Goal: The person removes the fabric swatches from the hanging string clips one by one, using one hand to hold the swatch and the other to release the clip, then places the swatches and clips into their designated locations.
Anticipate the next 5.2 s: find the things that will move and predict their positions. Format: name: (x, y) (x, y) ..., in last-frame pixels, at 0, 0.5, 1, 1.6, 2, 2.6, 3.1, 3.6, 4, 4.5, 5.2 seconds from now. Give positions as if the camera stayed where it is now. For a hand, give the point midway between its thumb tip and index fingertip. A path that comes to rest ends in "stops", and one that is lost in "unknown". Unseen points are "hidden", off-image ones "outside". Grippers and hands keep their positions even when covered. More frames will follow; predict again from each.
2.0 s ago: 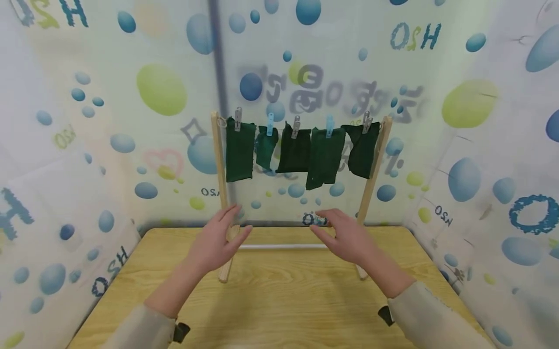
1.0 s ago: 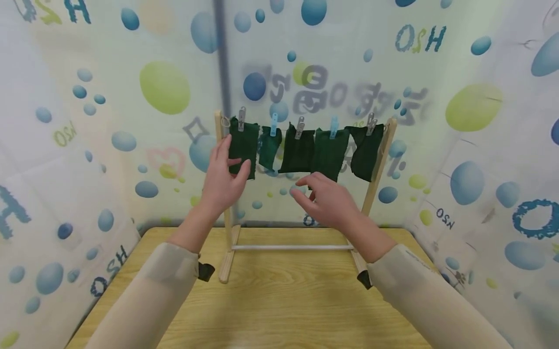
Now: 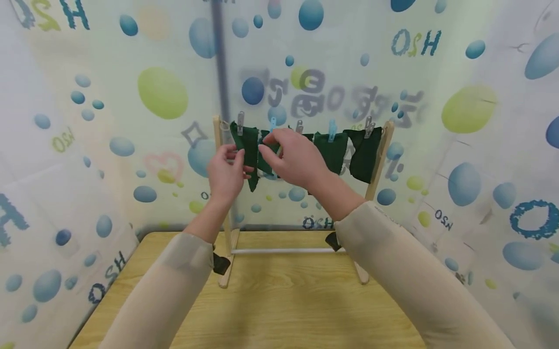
long green fabric swatch: (247, 150) (245, 156) (243, 162) (243, 164) (241, 161) (242, 160) (242, 179) (235, 199) (225, 223) (207, 247) (188, 261)
gray clothespin: (240, 123) (240, 123) (239, 122) (238, 121) (241, 125) (245, 125) (274, 135) (308, 170) (328, 197) (338, 227) (338, 252)
left hand: (238, 148) (233, 154) (229, 156) (230, 157) (231, 156) (230, 150) (231, 152) (228, 172) (222, 193) (210, 220) (186, 241)
right hand: (257, 148) (242, 124) (232, 115) (227, 116) (232, 125) (242, 119) (274, 131) (309, 167) (329, 196) (338, 225) (336, 251)

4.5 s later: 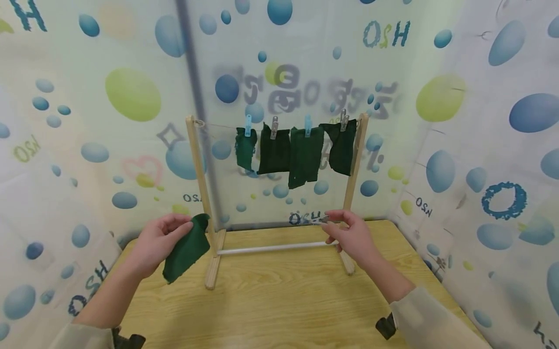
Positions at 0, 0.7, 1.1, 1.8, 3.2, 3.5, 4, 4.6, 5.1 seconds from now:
long green fabric swatch: (187, 250) (170, 266) (174, 268) (173, 276) (161, 284) (155, 282) (150, 278) stops
gray clothespin: (320, 221) (321, 246) (321, 254) (317, 258) (315, 258) (315, 257) stops
left hand: (189, 223) (168, 246) (171, 253) (162, 264) (158, 281) (153, 280) stops
right hand: (319, 220) (320, 245) (320, 253) (317, 260) stops

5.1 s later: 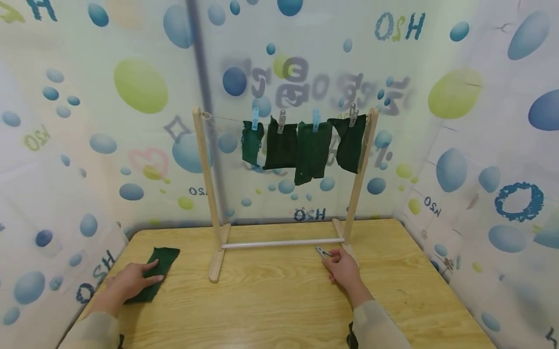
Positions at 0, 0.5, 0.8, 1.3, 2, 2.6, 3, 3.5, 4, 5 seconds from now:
long green fabric swatch: (154, 273) (154, 273) (153, 273) (154, 273) (149, 254) stops
left hand: (156, 270) (156, 270) (155, 271) (154, 267) (182, 248) (212, 231) (227, 197) (238, 143) (245, 130) (242, 139)
right hand: (323, 258) (323, 258) (322, 258) (323, 257) (326, 250) (313, 220) (295, 182) (273, 155) (263, 141) (246, 120)

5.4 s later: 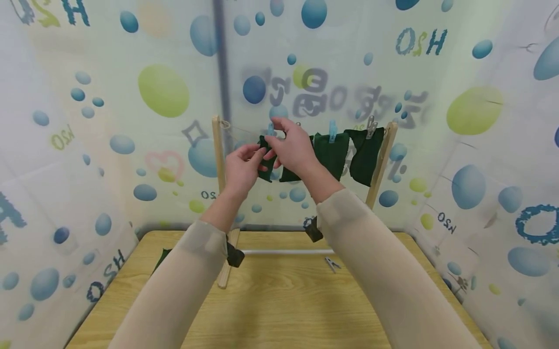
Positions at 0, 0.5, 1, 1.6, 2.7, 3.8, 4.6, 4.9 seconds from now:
small green fabric swatch: (266, 160) (265, 159) (263, 155) (263, 159) (225, 204) (194, 255) (196, 270) (196, 275)
light blue clothespin: (272, 130) (272, 133) (272, 135) (282, 135) (333, 212) (338, 263) (332, 275) (330, 277)
left hand: (260, 147) (258, 146) (256, 144) (254, 145) (218, 189) (190, 241) (193, 257) (192, 265)
right hand: (263, 126) (263, 131) (267, 134) (280, 134) (333, 213) (339, 263) (334, 281) (331, 283)

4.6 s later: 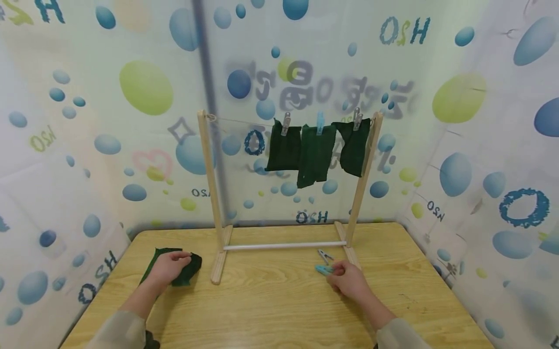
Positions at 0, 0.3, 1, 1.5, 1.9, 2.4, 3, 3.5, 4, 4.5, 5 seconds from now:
small green fabric swatch: (188, 269) (188, 274) (188, 275) (191, 275) (191, 275) (191, 274) (192, 274) (191, 274) (190, 275) (186, 282) (186, 282)
light blue clothespin: (324, 269) (322, 270) (322, 270) (323, 271) (321, 268) (315, 261) stops
left hand: (185, 256) (184, 264) (182, 268) (187, 277) (188, 278) (188, 278) (189, 278) (188, 278) (187, 278) (194, 261) (220, 241)
right hand: (326, 274) (324, 276) (324, 276) (325, 275) (323, 272) (315, 267) (314, 267) (317, 269) (319, 275) (318, 268) (322, 235)

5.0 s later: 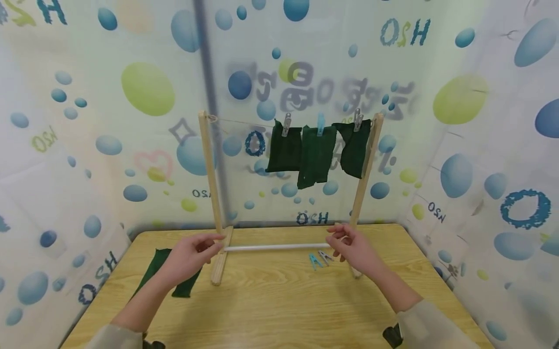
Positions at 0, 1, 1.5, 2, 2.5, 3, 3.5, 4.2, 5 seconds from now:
wide dark green fabric swatch: (285, 149) (285, 149) (285, 149) (287, 153) (288, 158) (285, 160) (283, 157) (277, 159) (245, 203)
gray clothespin: (286, 124) (286, 124) (286, 124) (286, 124) (286, 127) (287, 132) (289, 131) (296, 129) (322, 183)
left hand: (220, 242) (262, 168) (268, 141) (276, 136) (273, 141) (271, 143) (269, 140) (265, 137) (232, 181)
right hand: (323, 236) (304, 154) (288, 124) (284, 116) (279, 119) (279, 125) (284, 131) (298, 127) (323, 185)

